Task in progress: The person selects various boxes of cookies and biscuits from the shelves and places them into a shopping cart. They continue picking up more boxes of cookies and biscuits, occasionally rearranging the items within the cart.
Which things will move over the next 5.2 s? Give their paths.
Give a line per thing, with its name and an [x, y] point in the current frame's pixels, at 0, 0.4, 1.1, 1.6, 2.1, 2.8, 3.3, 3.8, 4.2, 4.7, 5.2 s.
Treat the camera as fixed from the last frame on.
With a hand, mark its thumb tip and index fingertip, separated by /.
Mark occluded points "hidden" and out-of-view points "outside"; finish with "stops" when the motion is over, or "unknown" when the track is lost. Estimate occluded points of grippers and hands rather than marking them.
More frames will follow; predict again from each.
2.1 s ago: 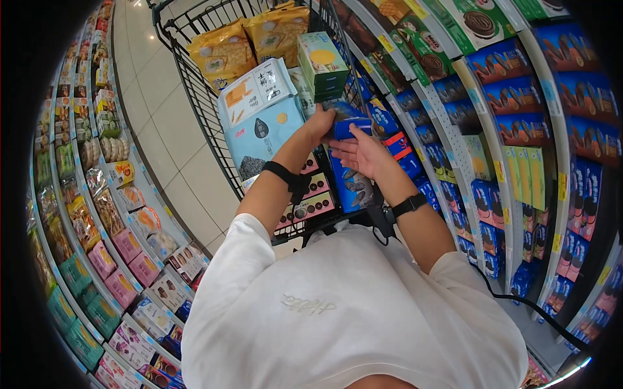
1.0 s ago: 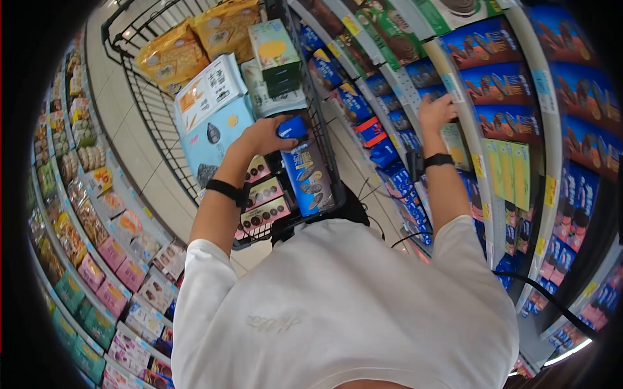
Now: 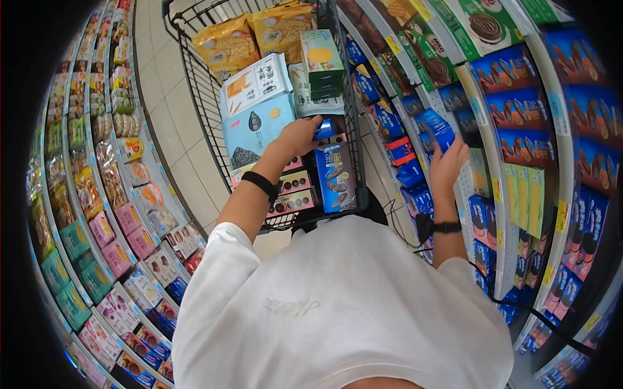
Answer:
blue Oreo Thins box: [437, 129] [308, 106] [300, 108] [321, 109] [322, 109] [311, 116] [304, 117] [316, 111] stops
blue Oreo Thins box: hidden hidden hidden [464, 108] [453, 99] [424, 108] [296, 91] [303, 92] [308, 92] [310, 91] [303, 96]
blue Oreo Thins box: hidden hidden hidden hidden hidden hidden hidden hidden hidden [466, 119] [454, 134]
left hand: [318, 143]/[319, 124] [317, 139]/[319, 121] [309, 129]/[291, 97] [319, 111]/[302, 95] [322, 113]/[311, 104] [318, 125]/[307, 108] [307, 126]/[290, 109] [307, 106]/[298, 82] [309, 106]/[300, 81] [314, 115]/[300, 88] [330, 130]/[315, 98]
right hand: [439, 145]/[456, 133] [335, 118]/[334, 92] [317, 117]/[303, 98] [355, 93]/[359, 79] [460, 99]/[474, 101] [430, 131]/[451, 118] [326, 96]/[316, 73] [322, 101]/[315, 75] [453, 115]/[470, 112] [473, 124]/[480, 123] [454, 145]/[470, 138]

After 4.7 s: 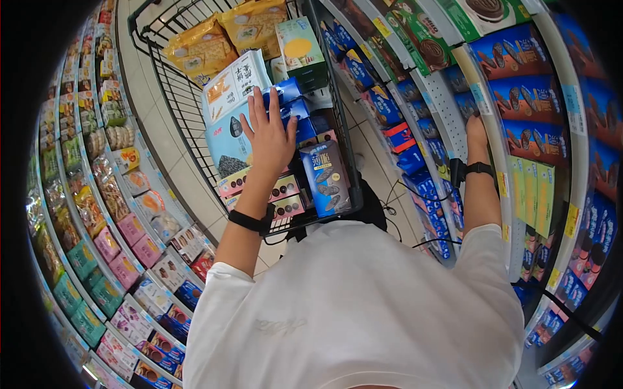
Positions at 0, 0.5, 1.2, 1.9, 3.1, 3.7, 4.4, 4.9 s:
blue Oreo Thins box: [467, 104] [455, 125] [325, 101] [304, 78] [323, 83] [322, 91] stops
blue Oreo Thins box: hidden hidden hidden hidden hidden [453, 81] [460, 113] [414, 150]
left hand: [293, 117]/[274, 90] [314, 131]/[292, 98] [315, 129]/[293, 95] [310, 129]/[294, 95] [324, 102]/[325, 76] [274, 167]/[252, 143] [246, 190]/[222, 182] [247, 187]/[237, 175]
right hand: [475, 111]/[482, 109] [454, 137]/[472, 128] [320, 111]/[357, 84] [297, 95]/[314, 63] [441, 106]/[457, 93] [463, 84]/[470, 86] [465, 124]/[484, 123] [441, 176]/[439, 170]

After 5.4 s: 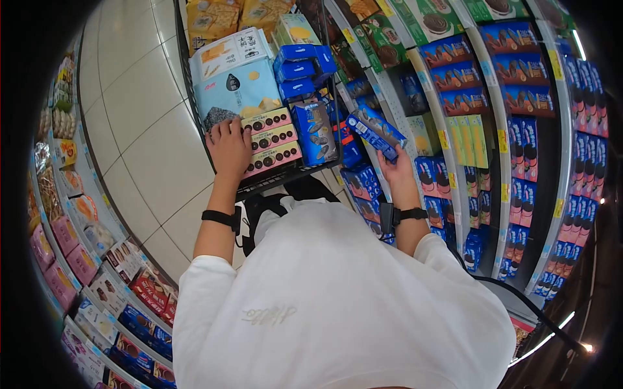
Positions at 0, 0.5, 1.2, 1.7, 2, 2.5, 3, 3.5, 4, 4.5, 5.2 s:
blue Oreo Thins box: [376, 132] [375, 112] [311, 99] [309, 93] [280, 97] [237, 112] stops
left hand: [247, 130]/[237, 118] [248, 133]/[239, 120] [255, 149]/[246, 136] [256, 144]/[247, 130] [257, 145]/[246, 131] [255, 148]/[249, 132] [253, 143]/[242, 126] [289, 132]/[279, 113] [317, 161]/[313, 123] unknown
right hand: [398, 144]/[392, 143] [398, 129]/[393, 128] [344, 113]/[345, 111] [340, 106]/[335, 107] [310, 104]/[308, 105] [264, 110]/[267, 117] [305, 114]/[301, 111] [423, 156]/[421, 152] [424, 165]/[429, 168] [430, 182]/[440, 180] [417, 158]/[430, 150]

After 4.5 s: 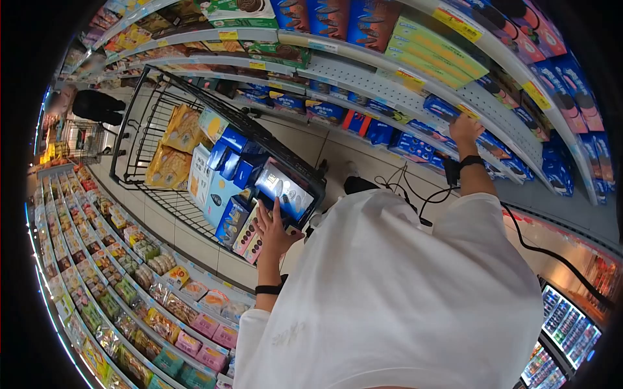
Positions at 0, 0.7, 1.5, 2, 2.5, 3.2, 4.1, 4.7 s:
blue and brown Oreo box: [373, 22] [373, 22] [365, 24] [357, 31] [332, 55] [199, 209] [214, 205] [206, 217]
right hand: [453, 123]/[465, 110] [406, 120]/[413, 98] [376, 22]/[396, 4] [373, 22]/outside [359, 43]/[349, 10] [202, 198]/[208, 181] [228, 188]/[235, 179] [252, 208]/[246, 201]

